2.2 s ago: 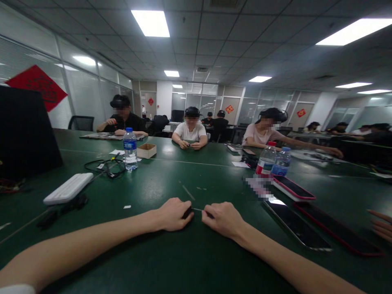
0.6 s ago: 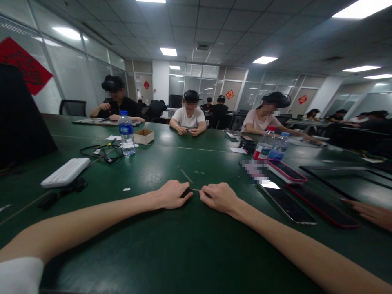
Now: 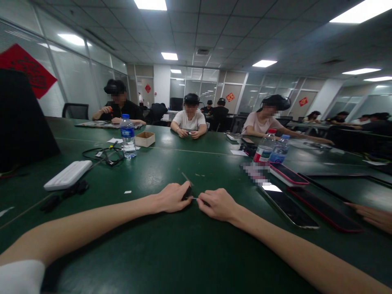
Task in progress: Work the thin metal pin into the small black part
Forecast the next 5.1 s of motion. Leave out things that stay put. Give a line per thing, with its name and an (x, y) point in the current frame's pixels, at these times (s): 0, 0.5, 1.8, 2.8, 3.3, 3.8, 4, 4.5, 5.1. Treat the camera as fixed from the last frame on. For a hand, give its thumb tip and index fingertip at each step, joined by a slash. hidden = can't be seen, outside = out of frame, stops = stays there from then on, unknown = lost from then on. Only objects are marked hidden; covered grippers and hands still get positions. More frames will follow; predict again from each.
dark-handled screwdriver with thin metal pin: (203, 202) (202, 195) (203, 193) (204, 197) (197, 218) (204, 197) (205, 196) (204, 196) (203, 204)
right hand: (199, 200)/(204, 203) (200, 195)/(204, 199) (202, 195)/(204, 198) (202, 198)/(203, 199) (199, 215)/(204, 217) (201, 196)/(204, 199) (201, 195)/(206, 199) (201, 195)/(205, 198) (201, 203)/(203, 205)

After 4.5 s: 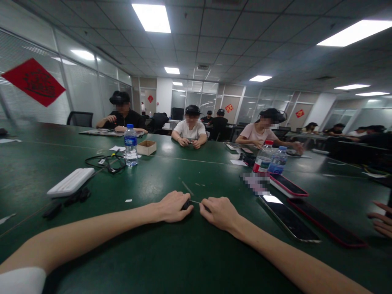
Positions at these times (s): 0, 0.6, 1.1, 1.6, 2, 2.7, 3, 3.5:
dark-handled screwdriver with thin metal pin: (204, 206) (203, 215) (206, 207) (205, 206) (205, 206) (206, 209) (202, 214) (204, 205)
right hand: (201, 205)/(205, 209) (200, 213)/(203, 215) (203, 205)/(206, 208) (202, 205)/(206, 208) (202, 205)/(205, 209) (202, 209)/(204, 212) (199, 213)/(202, 217) (201, 204)/(205, 210)

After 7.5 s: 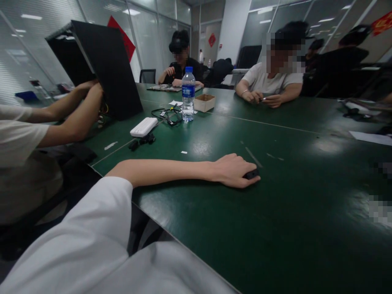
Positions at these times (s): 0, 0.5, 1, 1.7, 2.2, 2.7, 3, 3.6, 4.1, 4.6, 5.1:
dark-handled screwdriver with thin metal pin: hidden hidden outside (300, 193) (296, 192) (295, 195) (298, 194) (289, 199) (291, 191) (294, 194) (292, 193)

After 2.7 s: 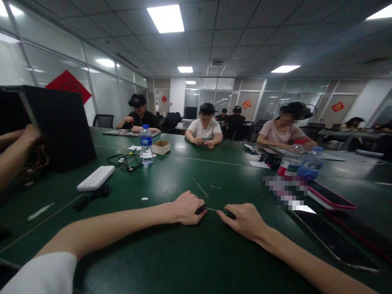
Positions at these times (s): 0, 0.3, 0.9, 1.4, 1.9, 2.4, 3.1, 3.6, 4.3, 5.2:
dark-handled screwdriver with thin metal pin: (227, 213) (227, 212) (223, 217) (223, 211) (226, 213) (225, 212) (218, 229) (227, 211) stops
left hand: (207, 212)/(199, 211) (207, 213)/(199, 211) (208, 211)/(200, 210) (207, 209)/(199, 210) (208, 210)/(200, 210) (207, 211)/(199, 211) (208, 209)/(201, 208) (209, 211)/(202, 210) (208, 209)/(201, 210) (208, 210)/(204, 203)
right hand: (220, 212)/(228, 218) (221, 212)/(226, 215) (215, 218)/(220, 221) (218, 210)/(220, 212) (219, 210)/(223, 215) (219, 211)/(222, 215) (213, 231)/(215, 231) (221, 210)/(223, 212) stops

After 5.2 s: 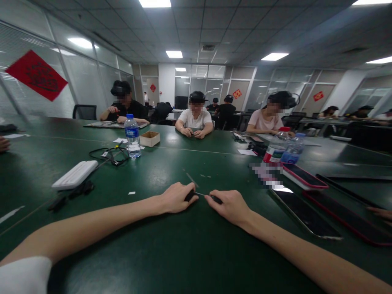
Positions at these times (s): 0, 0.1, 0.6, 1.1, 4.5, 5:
small black plastic part: (190, 195) (190, 196) (190, 196) (190, 199) (195, 205) (195, 205)
dark-handled screwdriver with thin metal pin: (214, 198) (214, 198) (213, 198) (215, 200) (206, 207) (207, 206)
left hand: (197, 198)/(194, 192) (198, 199)/(193, 193) (198, 197)/(193, 194) (198, 204)/(194, 201) unknown
right hand: (207, 198)/(210, 199) (207, 198)/(210, 199) (207, 197)/(209, 199) (209, 200)/(209, 201) (200, 209)/(198, 204) (201, 208)/(199, 203)

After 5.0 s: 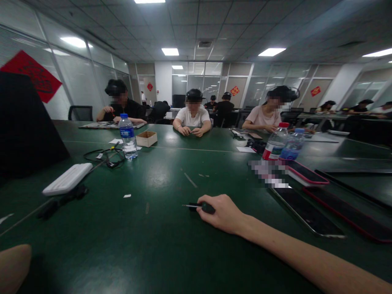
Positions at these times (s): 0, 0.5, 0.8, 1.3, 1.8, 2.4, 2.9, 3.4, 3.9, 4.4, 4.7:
small black plastic part: (193, 207) (199, 199) (193, 206) (182, 190) (183, 191) (189, 180) (183, 172) (187, 177) (187, 178) stops
dark-handled screwdriver with thin metal pin: (205, 207) (211, 203) (210, 211) (207, 198) (202, 194) (202, 181) (212, 176) (207, 182) stops
right hand: (198, 210)/(196, 205) (203, 206)/(201, 199) (203, 215)/(198, 203) (203, 201)/(202, 195) (196, 198)/(201, 194) (195, 181)/(202, 182) (206, 175)/(212, 178) (200, 179)/(207, 184) (201, 178)/(205, 183) stops

